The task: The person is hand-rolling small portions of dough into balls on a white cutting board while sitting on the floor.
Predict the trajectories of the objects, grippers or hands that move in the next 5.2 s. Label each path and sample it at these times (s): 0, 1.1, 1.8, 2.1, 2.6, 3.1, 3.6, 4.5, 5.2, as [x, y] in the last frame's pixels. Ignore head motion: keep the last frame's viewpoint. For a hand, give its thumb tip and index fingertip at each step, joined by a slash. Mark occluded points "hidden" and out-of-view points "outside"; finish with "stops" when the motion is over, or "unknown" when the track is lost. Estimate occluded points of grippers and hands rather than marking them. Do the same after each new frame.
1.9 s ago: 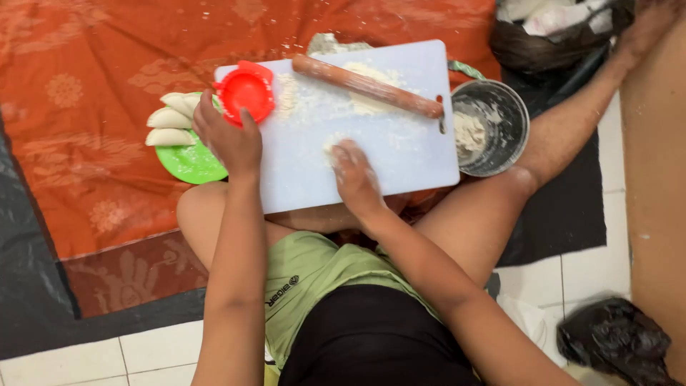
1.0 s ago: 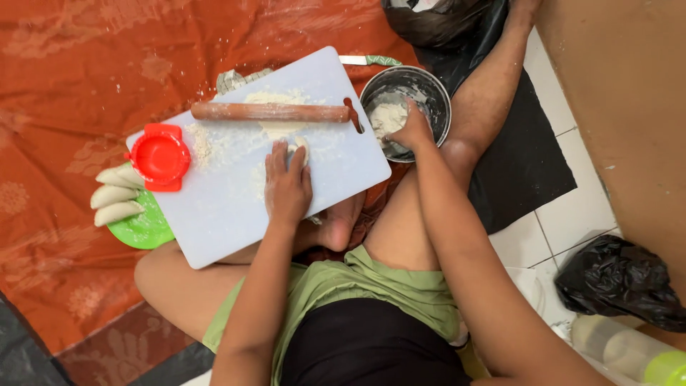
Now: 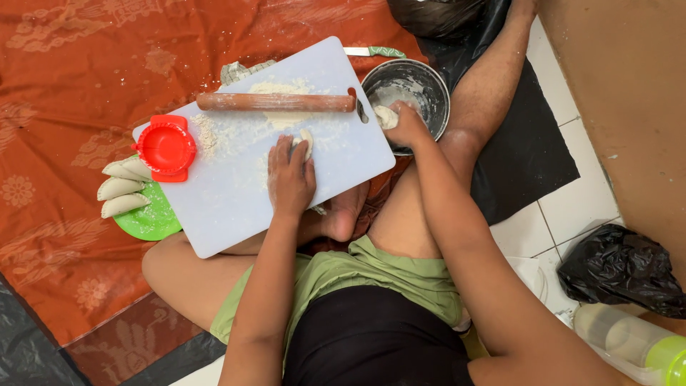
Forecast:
large lump of floury dough: [386, 117] [391, 101] [394, 108] [397, 96] [394, 98] [389, 100] [386, 104] [390, 102] [392, 105]
right hand: [377, 132]/[390, 111] [390, 105]/[406, 81] [400, 103]/[406, 92] [404, 97]/[406, 84] [399, 102]/[400, 88] [395, 103]/[394, 84] [406, 104]/[394, 97] [401, 119]/[405, 103] [407, 113]/[423, 85]

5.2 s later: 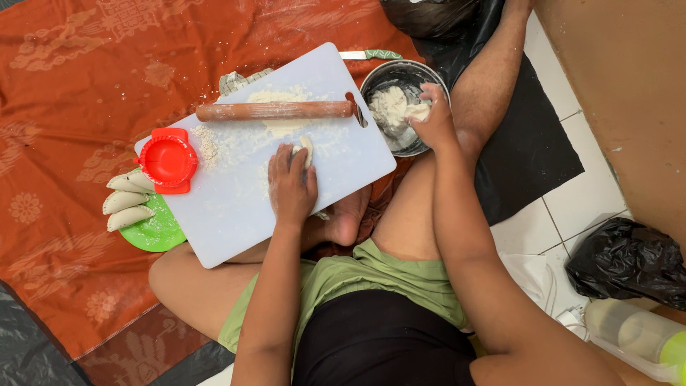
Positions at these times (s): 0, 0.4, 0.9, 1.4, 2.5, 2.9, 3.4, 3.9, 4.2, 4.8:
small portion of white dough: [304, 149] [302, 148] [301, 148] [301, 150] [301, 150] [302, 149] [298, 151] [284, 148] [291, 153] [243, 164]
left hand: [313, 166]/[305, 151] [312, 166]/[304, 151] [311, 166]/[303, 151] [311, 166]/[303, 151] [310, 166]/[302, 151] [306, 165]/[301, 152] [291, 153]/[283, 141] [264, 164]/[265, 151] [264, 166]/[267, 152] [252, 145]/[255, 153]
right hand: [406, 115]/[422, 86] [404, 124]/[413, 89] [412, 121]/[419, 93] [405, 125]/[404, 105] [409, 104]/[416, 100] [427, 87]/[422, 86] [382, 110]/[375, 127] [296, 168]/[288, 130] [300, 163]/[298, 139] [296, 168]/[276, 158]

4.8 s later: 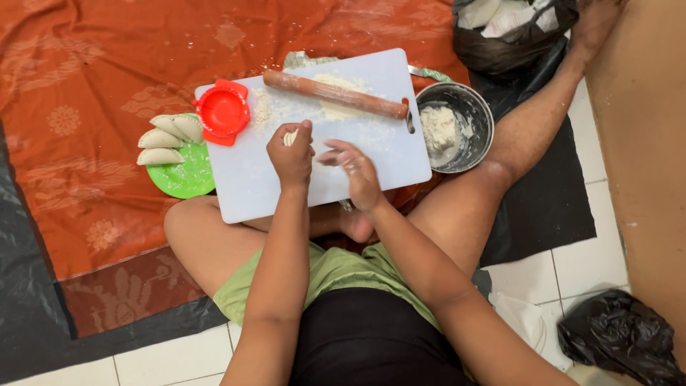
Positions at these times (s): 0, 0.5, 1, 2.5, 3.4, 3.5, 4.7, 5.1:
small portion of white dough: [292, 137] [319, 156] [349, 138] [289, 154] [320, 172] [321, 173] [318, 155] [321, 155]
left hand: [306, 122]/[306, 130] [280, 122]/[314, 125] [340, 134]/[341, 118] [291, 132]/[304, 144] [303, 137]/[341, 147] [299, 136]/[340, 146] [332, 152]/[288, 115] [343, 159]/[314, 122]
right hand: [344, 153]/[326, 140] [318, 148]/[310, 141] [353, 135]/[350, 146] [359, 158]/[329, 123] [325, 170]/[324, 156] [330, 166]/[329, 155] [326, 171]/[333, 163] [331, 166]/[339, 160]

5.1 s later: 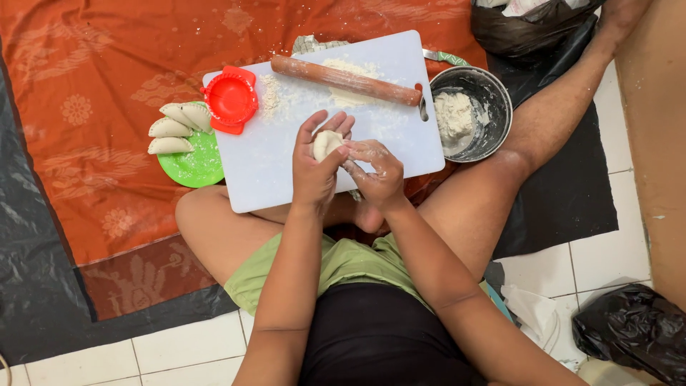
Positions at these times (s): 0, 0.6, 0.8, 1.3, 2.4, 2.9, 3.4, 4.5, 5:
small portion of white dough: [328, 146] [333, 141] [337, 140] [341, 136] [349, 140] [345, 137] [347, 139] [318, 144] [347, 134]
left hand: [351, 150]/[321, 112] [344, 148]/[328, 121] [349, 141]/[322, 118] [350, 141]/[329, 121] [354, 151]/[336, 130] [348, 144]/[331, 125] [356, 145]/[338, 128] [319, 135]/[311, 128] [350, 144]/[339, 117]
right hand: [338, 157]/[347, 151] [345, 151]/[363, 135] [347, 146]/[357, 140] [350, 150]/[357, 132] [357, 143]/[375, 133] [350, 155]/[365, 129] [369, 138]/[367, 134] [472, 112]/[478, 106] [352, 149]/[363, 134]

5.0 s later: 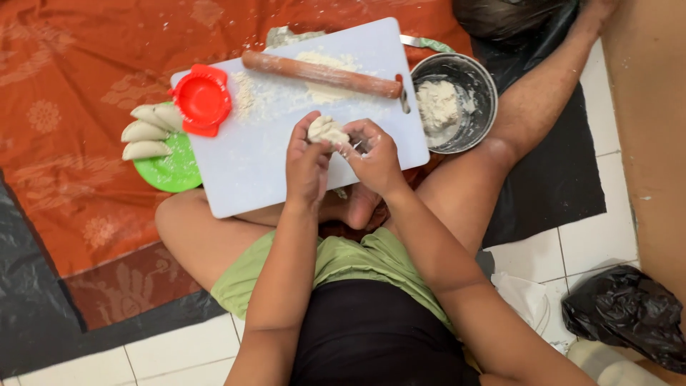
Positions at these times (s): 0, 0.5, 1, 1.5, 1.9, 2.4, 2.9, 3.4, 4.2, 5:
small portion of white dough: [326, 131] [321, 137] [319, 137] [315, 136] [323, 137] [292, 131] [314, 141] [334, 145] [318, 150] [346, 147]
left hand: [330, 141]/[317, 114] [326, 138]/[312, 119] [329, 142]/[311, 121] [323, 139]/[302, 121] [332, 144]/[308, 121] [302, 135]/[277, 115] [318, 144]/[301, 125] [318, 133]/[326, 123] [280, 124]/[322, 142] [332, 145]/[331, 125]
right hand: [333, 147]/[342, 130] [332, 144]/[342, 137] [333, 143]/[337, 130] [332, 148]/[331, 136] [335, 149]/[339, 133] [388, 119]/[394, 110] [433, 103]/[444, 92] [335, 168]/[349, 118] [341, 160]/[319, 134] [367, 120]/[339, 139]

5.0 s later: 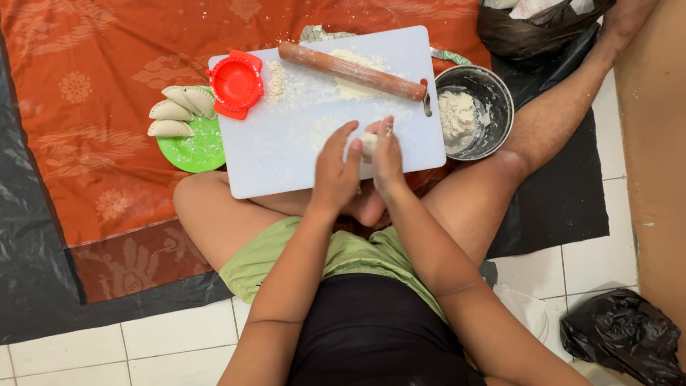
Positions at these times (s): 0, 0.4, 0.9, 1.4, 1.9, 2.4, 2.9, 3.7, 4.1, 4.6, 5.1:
small portion of white dough: [368, 146] [303, 136] [322, 151] [324, 119] [280, 113] [277, 135] [319, 98] [319, 117] [373, 101] [303, 119] hidden
left hand: [357, 141]/[357, 122] [328, 121]/[318, 124] [291, 109]/[312, 108] [263, 107]/[281, 90] [265, 81]/[288, 101] [220, 86]/[256, 76] [235, 102]/[269, 84] [286, 86]/[315, 85] [319, 94]/[336, 94] [303, 94]/[317, 108] [325, 89]/[330, 94]
right hand: [392, 121]/[361, 137] [393, 138]/[348, 130] [333, 137]/[315, 135] [340, 78]/[323, 120] [331, 95]/[308, 80] [264, 113]/[280, 115] [301, 74]/[312, 85] [335, 128]/[307, 98] [345, 90]/[373, 93] [381, 116]/[344, 87] [346, 122]/[329, 113]

